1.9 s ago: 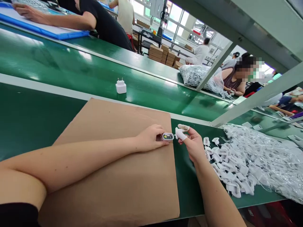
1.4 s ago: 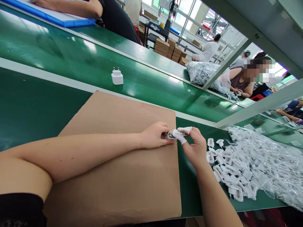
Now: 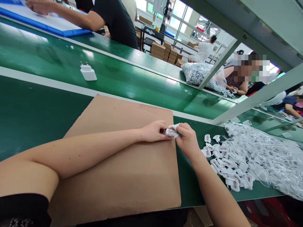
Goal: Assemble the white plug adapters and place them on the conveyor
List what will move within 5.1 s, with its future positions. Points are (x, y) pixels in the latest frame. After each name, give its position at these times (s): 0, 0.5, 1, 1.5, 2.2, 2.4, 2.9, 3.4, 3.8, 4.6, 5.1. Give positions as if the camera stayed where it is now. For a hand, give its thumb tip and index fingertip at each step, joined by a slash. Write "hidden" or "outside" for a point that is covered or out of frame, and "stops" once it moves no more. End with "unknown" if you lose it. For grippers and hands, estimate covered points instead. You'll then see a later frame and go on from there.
white adapter body: (169, 132) (194, 131) (164, 97) (146, 87) stops
white adapter body: hidden hidden hidden hidden (222, 114) (222, 114) (222, 114) (222, 114) (222, 114) (192, 113) (173, 134)
white pronged plug cap: hidden hidden hidden (199, 133) (187, 130) (186, 127) (185, 128) (177, 133) (172, 141) (185, 129) (176, 130)
left hand: (172, 138)/(168, 137) (174, 131)/(172, 126) (156, 101)/(152, 96) (170, 107)/(172, 103) (186, 134)/(181, 131) (187, 129)/(181, 128) (184, 127)/(179, 129) (183, 122)/(181, 122) (195, 111)/(193, 105) (184, 116)/(182, 112) (174, 141)/(171, 136)
right hand: (176, 132)/(173, 136) (178, 132)/(177, 124) (197, 127)/(196, 121) (200, 133)/(197, 125) (189, 124)/(191, 120) (190, 126)/(192, 120) (184, 134)/(180, 127) (181, 140)/(176, 136) (173, 143)/(173, 140) (180, 133)/(181, 127) (179, 134)/(176, 130)

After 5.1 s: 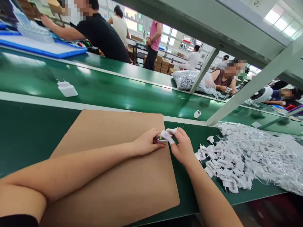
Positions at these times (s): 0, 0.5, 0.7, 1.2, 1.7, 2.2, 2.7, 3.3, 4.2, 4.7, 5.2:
white adapter body: (161, 138) (156, 137) (157, 137) (157, 139) (159, 155) (159, 145) (134, 99) (72, 92) stops
white adapter body: (197, 114) (197, 114) (197, 114) (197, 114) (197, 114) (197, 114) (197, 114) (160, 104) (165, 140) stops
white pronged plug cap: hidden hidden hidden hidden hidden (195, 155) (173, 137) (176, 133) (166, 136) (164, 138) (161, 137)
left hand: (166, 146)/(163, 142) (165, 145)/(159, 143) (165, 145)/(159, 143) (165, 145)/(160, 144) (166, 147)/(160, 144) (166, 134)/(163, 131) (139, 104)/(133, 99) (165, 108)/(163, 106) (167, 142)/(168, 136) (164, 137)/(165, 139) (162, 145)/(159, 143)
right hand: (170, 138)/(166, 134) (169, 140)/(162, 139) (170, 140)/(164, 140) (171, 140)/(166, 139) (170, 137)/(171, 133) (200, 156)/(193, 152) (173, 134)/(173, 134) (174, 136)/(179, 133) (169, 137)/(170, 132) (167, 140)/(164, 133) (165, 137)/(161, 135)

